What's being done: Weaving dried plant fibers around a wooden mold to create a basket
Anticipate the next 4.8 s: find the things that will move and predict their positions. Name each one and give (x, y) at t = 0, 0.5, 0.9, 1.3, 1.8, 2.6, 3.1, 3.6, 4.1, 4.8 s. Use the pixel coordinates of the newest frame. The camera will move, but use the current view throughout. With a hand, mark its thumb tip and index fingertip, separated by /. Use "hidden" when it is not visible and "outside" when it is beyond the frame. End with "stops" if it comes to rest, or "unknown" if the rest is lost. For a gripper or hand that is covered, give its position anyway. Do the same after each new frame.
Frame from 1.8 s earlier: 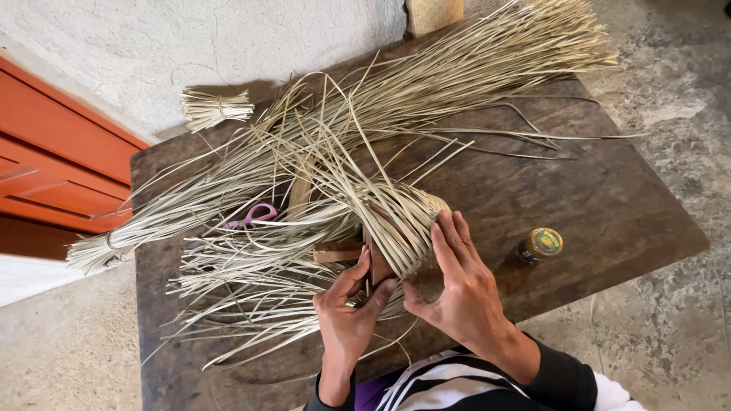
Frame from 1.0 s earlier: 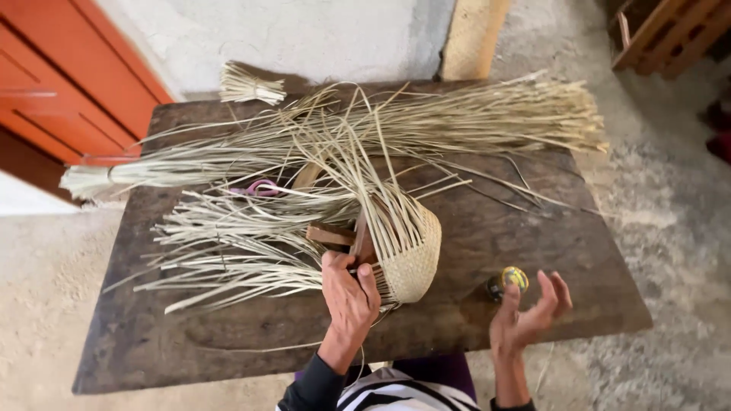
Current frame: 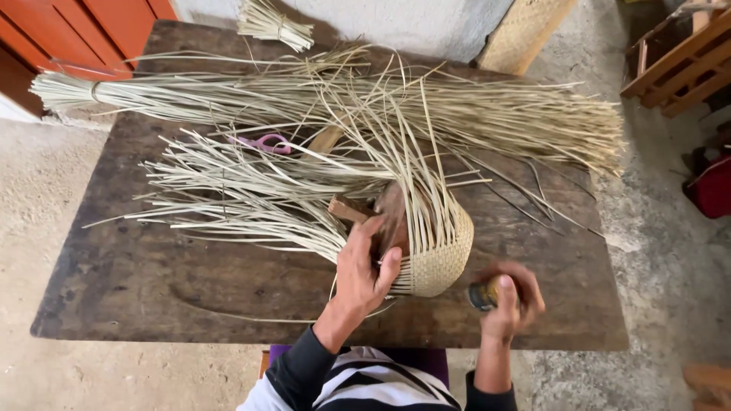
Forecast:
small jar with gold lid and blue label: (490, 293) (455, 305) (461, 300) (466, 303) (478, 289) (462, 307) (440, 289) (446, 296) (450, 291) (443, 283)
partly woven basket on wooden mold: (425, 242) (421, 246) (425, 242) (428, 248) (426, 240) (419, 235) (412, 228) stops
left hand: (396, 252)/(384, 221) (396, 260)/(377, 210) (402, 247)/(384, 205) (398, 231)/(389, 208) (396, 236)/(358, 206) (394, 236)/(385, 197) (388, 235)/(385, 198) (389, 237)/(389, 198) (388, 242)/(394, 199) (385, 244)/(396, 203)
right hand: (506, 276)/(505, 261) (418, 314)/(448, 219) (423, 310)/(451, 210) (436, 311)/(454, 219) (513, 289)/(500, 275) (494, 318)/(476, 298) (466, 272)/(449, 267) (473, 288)/(450, 275) (474, 280)/(461, 272) (474, 271)/(443, 264)

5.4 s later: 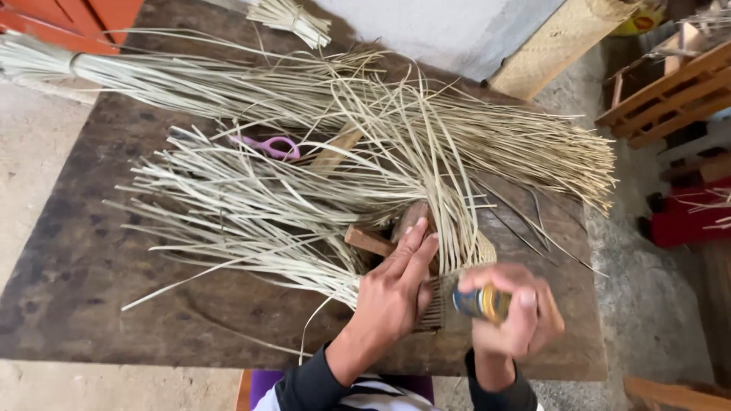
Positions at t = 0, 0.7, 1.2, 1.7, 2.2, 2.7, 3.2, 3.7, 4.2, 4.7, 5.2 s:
small jar with gold lid and blue label: (480, 301) (496, 340) (500, 340) (496, 337) (497, 333) (519, 322) (531, 306) (538, 268) (531, 242) (510, 220) (531, 243)
partly woven basket on wooden mold: (448, 261) (455, 277) (460, 278) (460, 276) (460, 275) (457, 270) (459, 267) (463, 271) (468, 275) (470, 275) (474, 275)
right hand: (524, 293)/(488, 282) (537, 330)/(490, 315) (533, 331)/(491, 320) (530, 331)/(488, 323) (524, 316)/(503, 309) (556, 308)/(521, 297) (570, 280)/(534, 278) (560, 223)/(535, 234) (544, 198)/(522, 210) (521, 180)/(504, 193) (544, 198)/(523, 213)

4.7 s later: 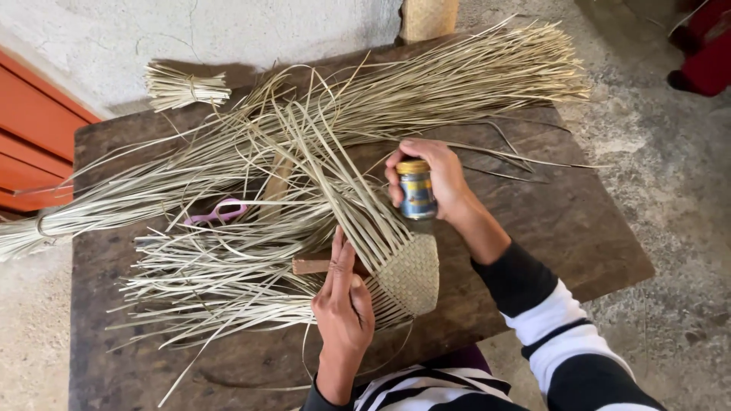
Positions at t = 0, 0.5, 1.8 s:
small jar with gold lid and blue label: (416, 190) (426, 210) (455, 277)
right hand: (405, 146)/(397, 167) (416, 161)/(404, 185) (446, 227)/(429, 253)

